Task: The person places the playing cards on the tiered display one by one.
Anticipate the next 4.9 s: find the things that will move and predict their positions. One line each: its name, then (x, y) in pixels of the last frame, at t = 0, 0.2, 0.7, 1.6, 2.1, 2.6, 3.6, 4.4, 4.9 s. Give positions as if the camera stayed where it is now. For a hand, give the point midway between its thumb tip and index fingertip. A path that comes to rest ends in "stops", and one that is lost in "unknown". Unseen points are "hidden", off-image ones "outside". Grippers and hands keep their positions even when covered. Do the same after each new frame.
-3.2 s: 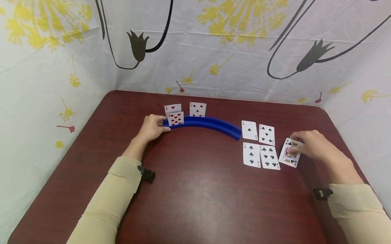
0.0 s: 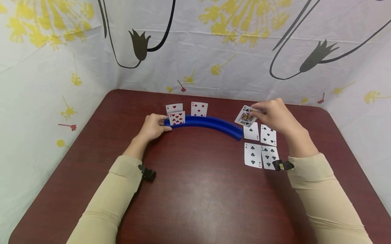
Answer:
black-suited face card: (247, 117) (243, 116) (233, 116) (217, 114) (210, 114) (205, 115) (201, 116) stops
right hand: (253, 111) (249, 111) (238, 112) (222, 108) (214, 109) (209, 109) (203, 111) (201, 113) (200, 114)

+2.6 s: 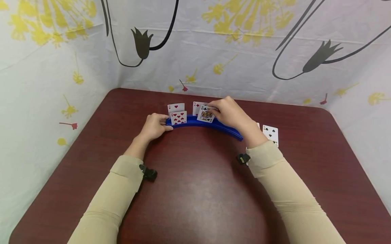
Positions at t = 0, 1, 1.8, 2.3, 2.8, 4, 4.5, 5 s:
right hand: (211, 108) (206, 111) (203, 113) (202, 113) (203, 113) (226, 112) (237, 113) (245, 116)

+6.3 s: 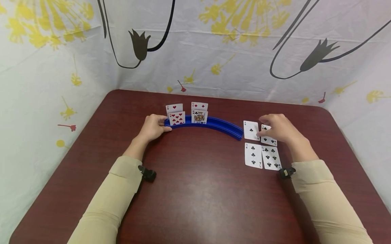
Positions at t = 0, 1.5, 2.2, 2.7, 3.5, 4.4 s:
five of spades card: (269, 136) (270, 135) (272, 127) (273, 120) (267, 115) (257, 113)
right hand: (262, 127) (276, 131) (281, 119) (282, 115) (276, 110) (264, 108)

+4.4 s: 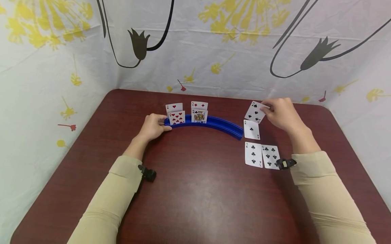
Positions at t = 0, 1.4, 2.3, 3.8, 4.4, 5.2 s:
five of spades card: (256, 113) (240, 110) (229, 109) (223, 113) stops
right hand: (264, 107) (247, 105) (235, 104) (229, 108) (237, 111) (248, 118)

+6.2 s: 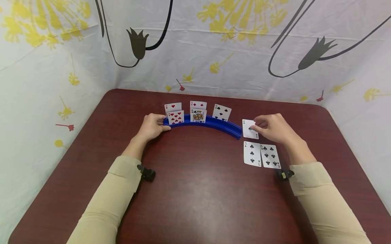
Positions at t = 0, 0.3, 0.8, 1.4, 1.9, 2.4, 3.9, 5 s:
six of clubs card: (271, 156) (271, 156) (271, 156) (271, 156) (271, 156) (271, 153) (270, 141) (264, 127)
right hand: (256, 125) (257, 128) (261, 132) (266, 139) (269, 147) (272, 151) (278, 134) (275, 123)

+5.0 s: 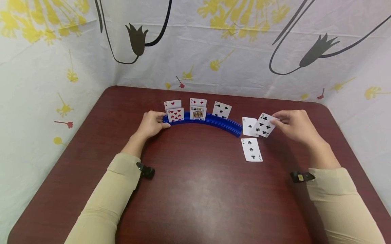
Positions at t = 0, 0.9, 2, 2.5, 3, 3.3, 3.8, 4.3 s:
six of clubs card: (265, 125) (251, 119) (242, 117) (234, 116) (228, 115) (225, 115) (222, 115) (221, 116)
right hand: (275, 121) (262, 115) (252, 113) (244, 112) (236, 111) (233, 111) (229, 110) (227, 111)

